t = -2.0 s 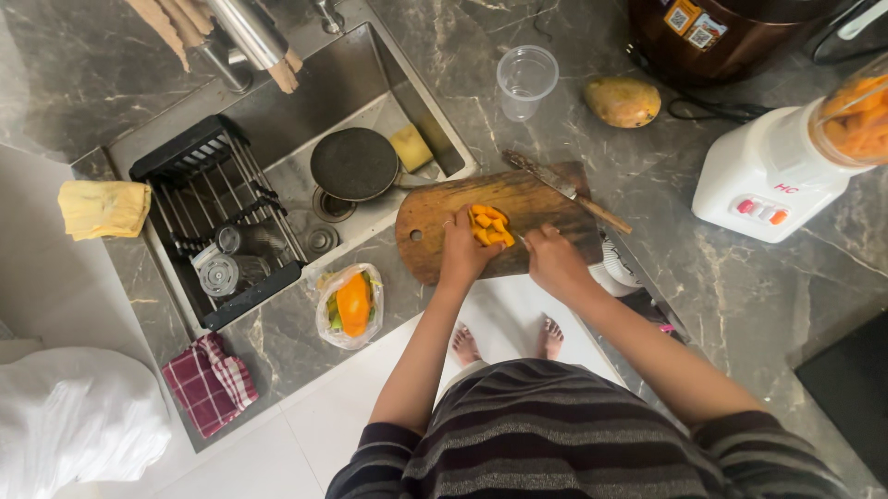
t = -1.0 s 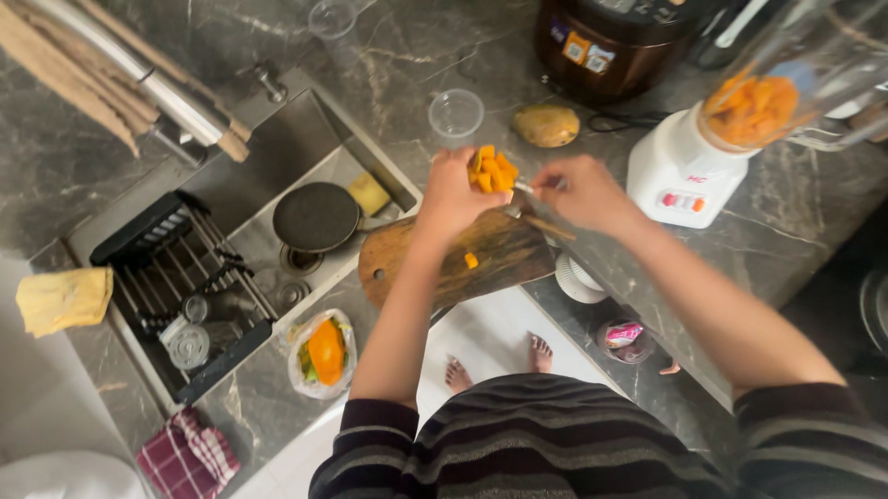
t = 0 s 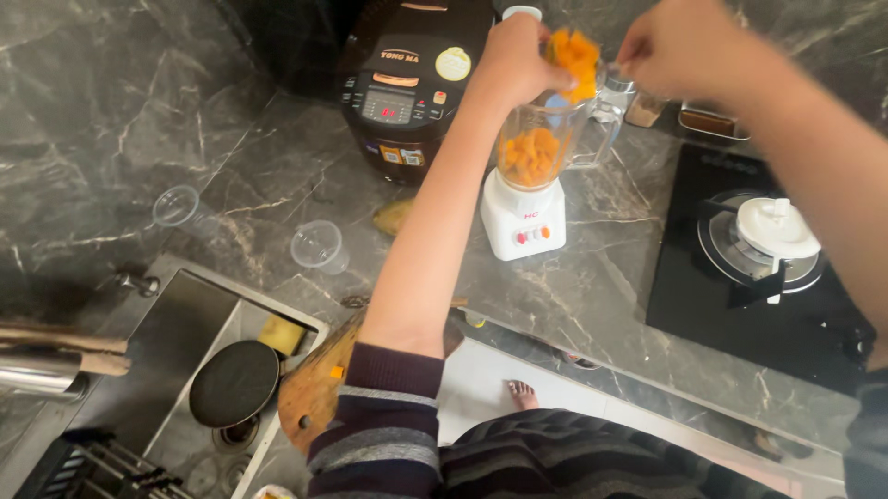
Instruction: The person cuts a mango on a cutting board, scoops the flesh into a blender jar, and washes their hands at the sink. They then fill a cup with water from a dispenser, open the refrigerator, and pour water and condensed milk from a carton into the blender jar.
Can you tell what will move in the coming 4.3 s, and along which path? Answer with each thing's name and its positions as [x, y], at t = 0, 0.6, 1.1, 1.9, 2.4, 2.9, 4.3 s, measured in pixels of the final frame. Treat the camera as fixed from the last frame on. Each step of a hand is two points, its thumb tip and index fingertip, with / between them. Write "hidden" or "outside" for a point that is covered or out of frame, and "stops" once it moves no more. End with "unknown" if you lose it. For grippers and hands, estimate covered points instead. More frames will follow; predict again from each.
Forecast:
metal spoon: [610, 65] [462, 220] [378, 307] [414, 336] [467, 238] [624, 34] [328, 367]
handful of mango chunks: [573, 62] [541, 139] [541, 139] [541, 139] [541, 139] [541, 139] hidden
few small mango pieces: [337, 371] [337, 371] [337, 371] [358, 356] [373, 270] [569, 37] hidden
left hand: [567, 81]/[543, 39] [401, 183]/[369, 143] [369, 368]/[331, 351] [401, 348]/[388, 329] [424, 248]/[416, 221] [564, 52]/[563, 21] [143, 467]/[111, 465]
right hand: [627, 68]/[628, 53] [545, 184]/[526, 171] [415, 299]/[402, 296] [436, 332]/[433, 332] [502, 241]/[488, 231] [651, 29]/[653, 26] [335, 338]/[329, 340]

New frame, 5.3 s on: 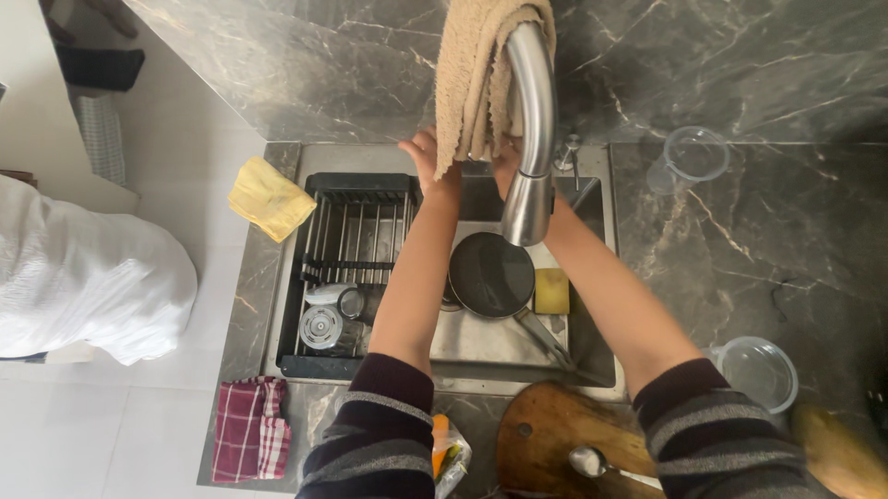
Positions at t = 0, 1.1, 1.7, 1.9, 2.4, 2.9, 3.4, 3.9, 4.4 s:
left hand: [444, 151]/[435, 136] [509, 238]/[528, 245] [534, 253]/[534, 259] [498, 254]/[505, 236] [512, 237]/[511, 232] [500, 233]/[498, 236] [498, 149]/[443, 97] [487, 144]/[463, 133] [464, 213]/[456, 199]
right hand: [505, 162]/[494, 135] [519, 239]/[505, 237] [521, 238]/[509, 240] [513, 237]/[501, 237] [515, 224]/[506, 225] [497, 240]/[494, 238] [503, 275]/[495, 278] [509, 268]/[505, 264] [539, 282]/[528, 265]

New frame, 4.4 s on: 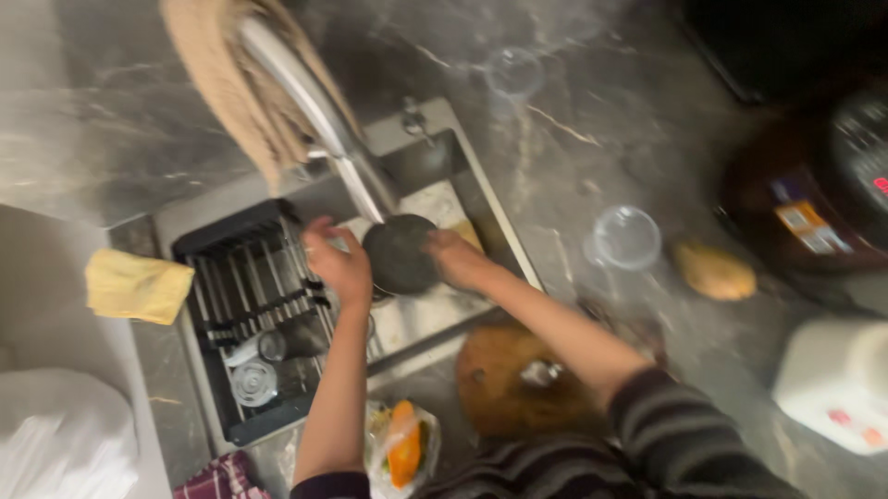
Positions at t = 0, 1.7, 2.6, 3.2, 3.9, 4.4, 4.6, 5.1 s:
clear plastic cup: [624, 240] [624, 240] [618, 240] [426, 317] outside outside outside outside
left hand: [341, 229]/[326, 220] [589, 286]/[578, 238] [641, 274]/[605, 232] [472, 371]/[395, 345] outside outside outside outside
right hand: [440, 254]/[424, 245] outside [669, 243]/[674, 233] [486, 272]/[483, 263] outside outside outside outside

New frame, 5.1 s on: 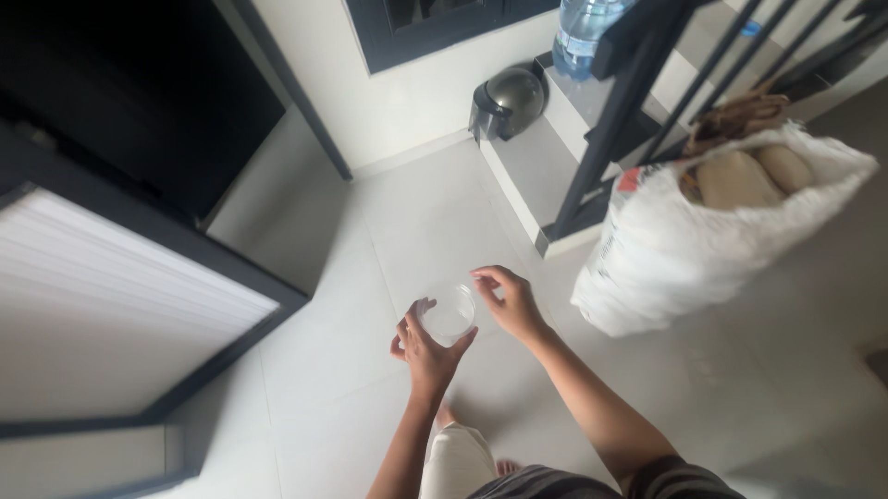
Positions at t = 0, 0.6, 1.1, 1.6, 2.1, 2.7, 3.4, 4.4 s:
clear plastic cup: [447, 313] [462, 255] [484, 243] [508, 225] [504, 208] [512, 194] [518, 197] [525, 195]
left hand: [476, 334]/[423, 301] [481, 282]/[443, 239] [508, 265]/[467, 234] [530, 239]/[487, 227] [530, 217]/[487, 207] [534, 202]/[491, 188] [540, 210]/[494, 192] [549, 208]/[505, 185]
right hand: [479, 281]/[477, 272] [496, 223]/[494, 217] [544, 155]/[536, 141] [516, 163]/[496, 141] [511, 169]/[494, 147] [509, 160]/[493, 132] [519, 153]/[501, 127] [524, 161]/[508, 130]

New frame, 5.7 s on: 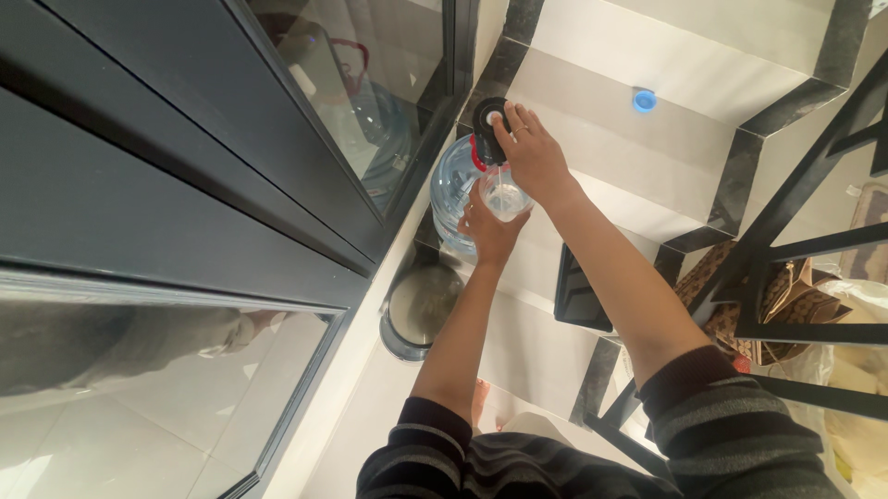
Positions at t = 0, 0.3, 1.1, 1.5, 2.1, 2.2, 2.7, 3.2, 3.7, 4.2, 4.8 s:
clear plastic cup: [505, 194] [505, 194] [502, 198] [506, 200] [501, 202] [500, 204] [490, 206] [486, 205] [486, 213] [499, 304] outside
left hand: [531, 211]/[482, 178] [530, 211]/[481, 179] [529, 214]/[482, 184] [531, 218]/[486, 185] [524, 221]/[481, 188] [521, 223]/[477, 189] [515, 224]/[468, 193] [510, 224]/[463, 193] [511, 230]/[462, 200] [519, 327]/[479, 273] outside
right hand: [509, 154]/[496, 114] [512, 152]/[496, 114] [516, 151]/[495, 119] [523, 150]/[504, 117] [515, 155]/[496, 122] [511, 157]/[492, 124] [500, 158]/[479, 129] [496, 158]/[475, 128] [492, 173]/[472, 133] [522, 329]/[533, 269] outside

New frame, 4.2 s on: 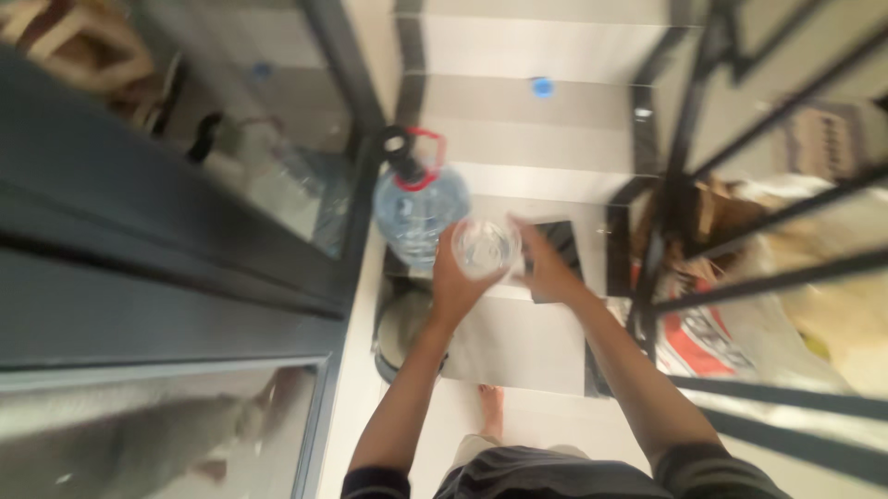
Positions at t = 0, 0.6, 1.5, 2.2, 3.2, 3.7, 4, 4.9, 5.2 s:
clear plastic cup: [484, 249] outside outside outside hidden hidden hidden hidden hidden
left hand: [505, 268]/[461, 223] outside/[590, 472] outside outside unknown
right hand: [511, 274]/[513, 216] outside/[589, 476] outside outside unknown

